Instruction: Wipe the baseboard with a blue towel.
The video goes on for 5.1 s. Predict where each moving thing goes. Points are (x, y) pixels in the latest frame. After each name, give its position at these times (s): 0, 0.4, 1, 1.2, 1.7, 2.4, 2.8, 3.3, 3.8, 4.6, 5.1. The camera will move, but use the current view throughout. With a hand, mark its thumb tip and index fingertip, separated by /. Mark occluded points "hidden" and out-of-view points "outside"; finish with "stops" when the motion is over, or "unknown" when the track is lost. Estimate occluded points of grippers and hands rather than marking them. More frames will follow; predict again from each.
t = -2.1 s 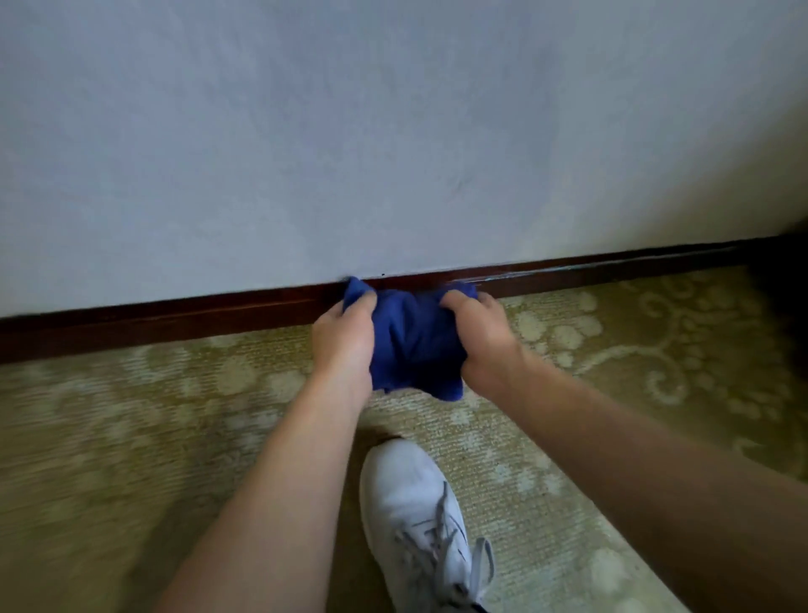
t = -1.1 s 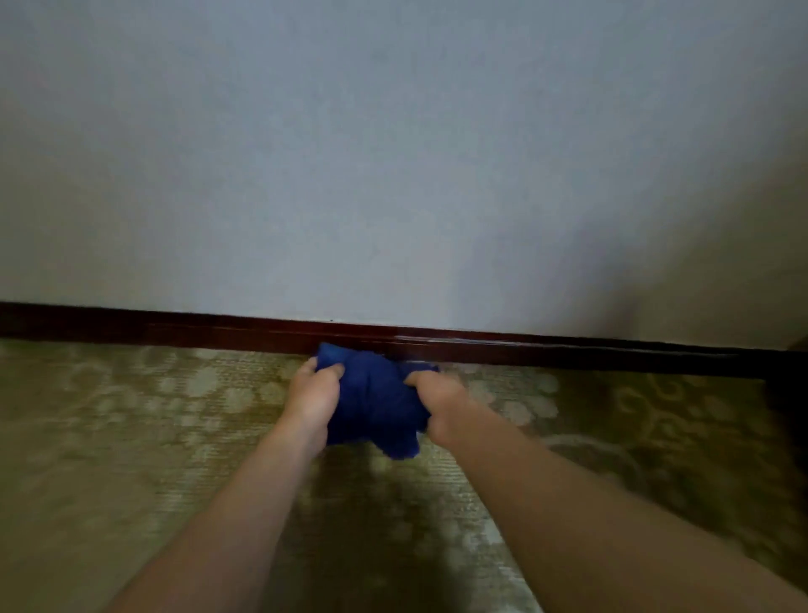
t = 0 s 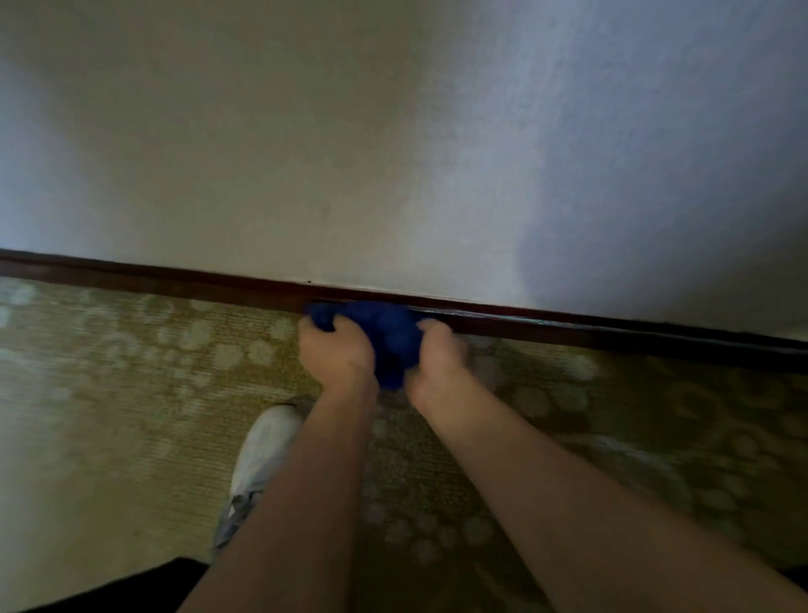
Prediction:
blue towel: (385, 335) (453, 356) (439, 352) (499, 347) (481, 320) (532, 366) (458, 355) (482, 356) (505, 357) (514, 353) (549, 361)
left hand: (333, 320)/(327, 312) (390, 329)/(389, 325) (385, 315)/(384, 311) (474, 330)/(474, 332) (492, 340)/(485, 320) (491, 356)/(490, 344) (439, 372)/(419, 358) (454, 356)/(446, 336) (477, 353)/(470, 335) (489, 359)/(479, 337) (532, 364)/(517, 339)
right hand: (415, 326)/(413, 325) (482, 354)/(476, 343) (454, 348)/(448, 337) (506, 351)/(508, 344) (499, 358)/(497, 344) (577, 349)/(592, 336) (480, 327)/(481, 322) (530, 322)/(538, 316) (544, 322)/(545, 318) (553, 325)/(550, 330) (590, 332)/(591, 330)

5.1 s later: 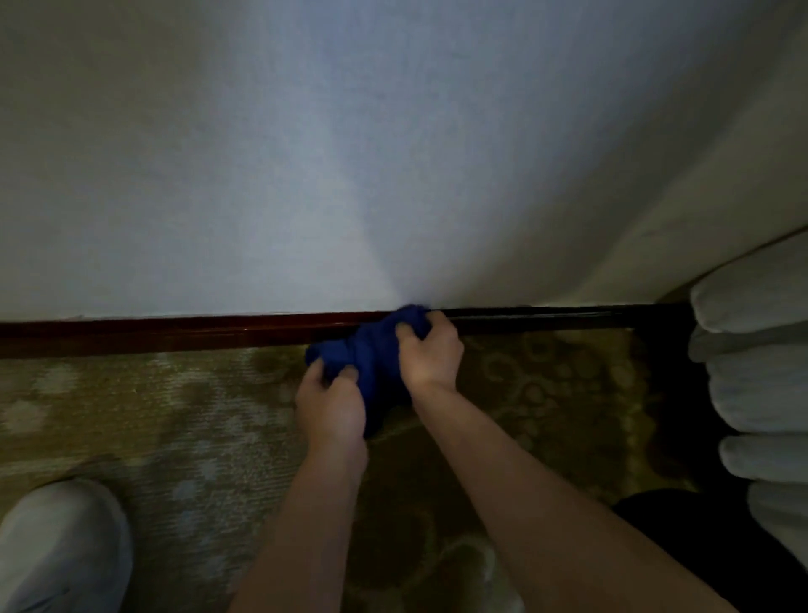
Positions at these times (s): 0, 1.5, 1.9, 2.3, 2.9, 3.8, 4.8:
blue towel: (374, 358) (487, 375) (463, 351) (496, 353) (522, 351) (593, 343) (592, 340)
left hand: (354, 365)/(341, 342) (463, 347)/(436, 338) (453, 357)/(419, 350) (482, 359)/(457, 349) (518, 351)/(485, 346) (574, 342)/(549, 337) (571, 340)/(555, 334)
right hand: (406, 324)/(409, 322) (516, 350)/(512, 349) (496, 329)/(501, 323) (525, 329)/(530, 326) (555, 314)/(563, 314) (628, 309)/(628, 312) (644, 317)/(645, 321)

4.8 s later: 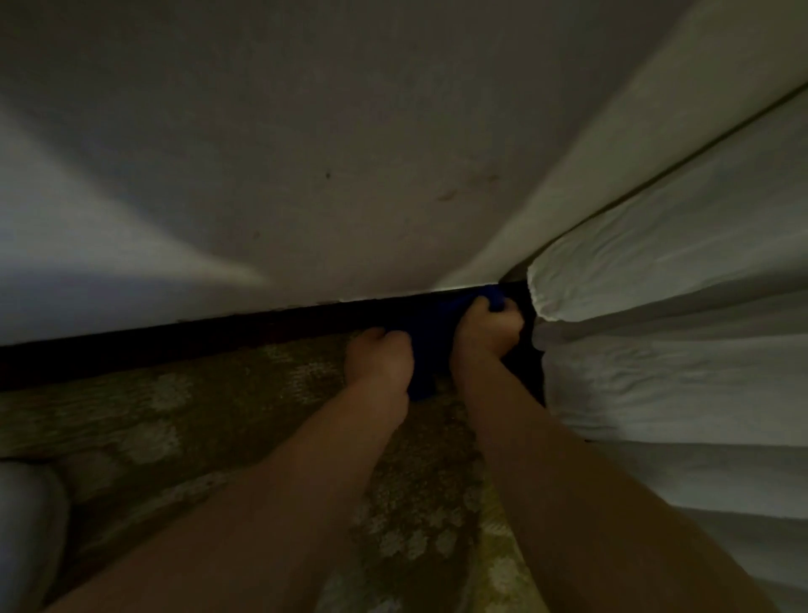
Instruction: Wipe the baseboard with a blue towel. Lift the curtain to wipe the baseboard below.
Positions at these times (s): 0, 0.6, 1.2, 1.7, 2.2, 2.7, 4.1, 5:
blue towel: (432, 334) (433, 338) (429, 340) (370, 355) (347, 374) (351, 362) outside outside
white sheer curtain: (688, 335) (688, 335) (688, 335) (688, 335) (688, 335) (688, 335) (688, 335) (754, 493)
left hand: (403, 338)/(391, 330) (403, 337)/(379, 320) (388, 333)/(376, 320) (321, 344)/(300, 330) (296, 377)/(286, 368) (301, 322)/(290, 312) outside outside
right hand: (486, 302)/(489, 304) (483, 307)/(484, 300) (475, 304)/(478, 302) (411, 320)/(423, 313) (385, 328)/(391, 316) (391, 330)/(402, 320) outside outside

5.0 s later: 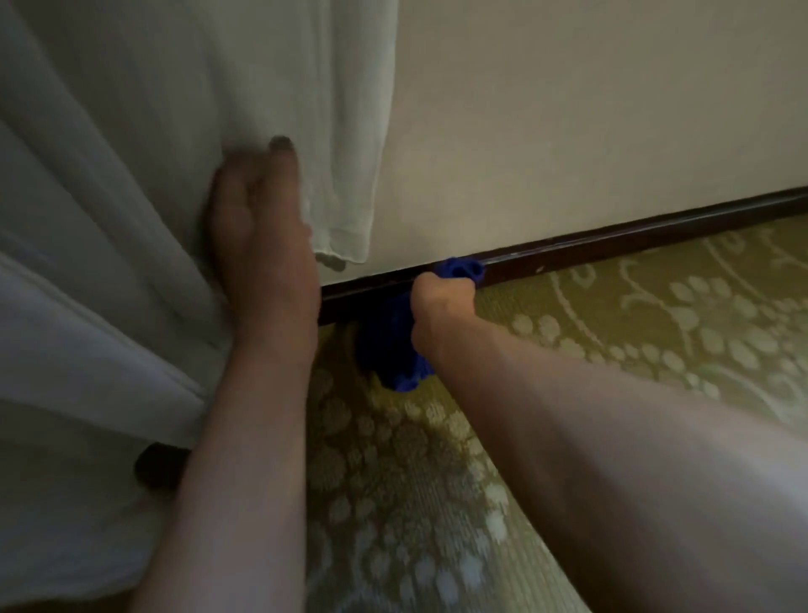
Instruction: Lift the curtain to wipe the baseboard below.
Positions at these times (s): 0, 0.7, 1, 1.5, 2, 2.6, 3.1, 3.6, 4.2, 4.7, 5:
blue towel: (395, 335) (310, 330) (269, 303) (249, 323) (237, 304) (179, 354) (138, 368) (190, 348) (332, 322) (346, 321) (345, 320)
white sheer curtain: (158, 215) (121, 199) (89, 216) (40, 222) (75, 212) outside outside outside (4, 213) (48, 193) (28, 193)
left hand: (271, 143)/(288, 168) (246, 219)/(261, 197) (191, 224)/(209, 200) (123, 223)/(148, 200) (171, 228)/(194, 205) (17, 248)/(46, 227) outside (39, 249)/(63, 228) (169, 252)/(193, 236) (235, 255)/(258, 242) (231, 237)/(255, 224)
right hand: (419, 278)/(441, 279) (323, 301)/(329, 294) (243, 327)/(244, 326) (267, 312)/(278, 310) (209, 338)/(208, 325) (197, 330)/(210, 325) (154, 339)/(157, 331) (218, 317)/(227, 319) (380, 286)/(382, 287) (388, 292)/(397, 280) (385, 302)/(402, 295)

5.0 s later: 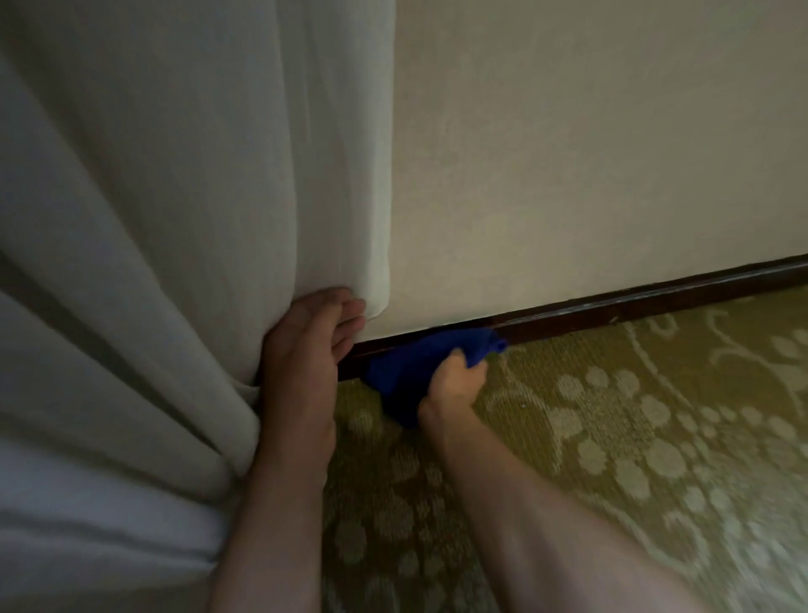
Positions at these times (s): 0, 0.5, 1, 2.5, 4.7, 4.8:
blue towel: (414, 368) (510, 348) (583, 341) (535, 357) (660, 301) (621, 317)
white sheer curtain: (170, 259) (199, 224) (401, 350) stops
left hand: (332, 301)/(353, 290) (411, 303)/(434, 305) (519, 330)/(489, 356) (498, 321)/(463, 334) (661, 295)/(655, 301) (621, 316)/(606, 312)
right hand: (454, 352)/(470, 344) (545, 309)/(557, 308) (613, 289)/(590, 301) (561, 346)/(545, 350) (671, 335)/(658, 327) (632, 345)/(616, 335)

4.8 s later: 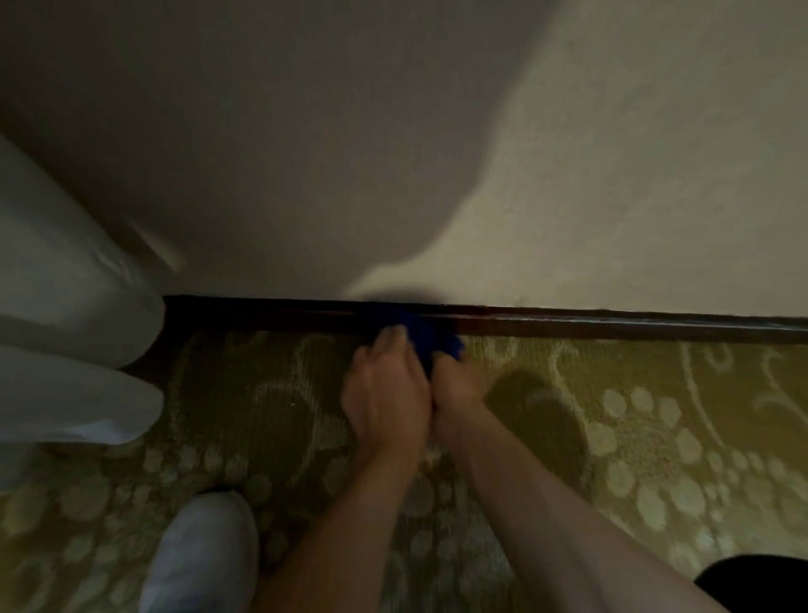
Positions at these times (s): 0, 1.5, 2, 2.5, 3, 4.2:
blue towel: (420, 336) (545, 396) (525, 396) (518, 383) (594, 356) (682, 347)
left hand: (403, 340)/(400, 327) (526, 339)/(497, 349) (470, 364)/(449, 357) (480, 370)/(452, 366) (573, 321)/(565, 331) (656, 336)/(659, 347)
right hand: (427, 370)/(419, 352) (595, 352)/(586, 341) (552, 364)/(551, 354) (541, 367)/(533, 353) (598, 349)/(580, 346) (687, 339)/(677, 334)

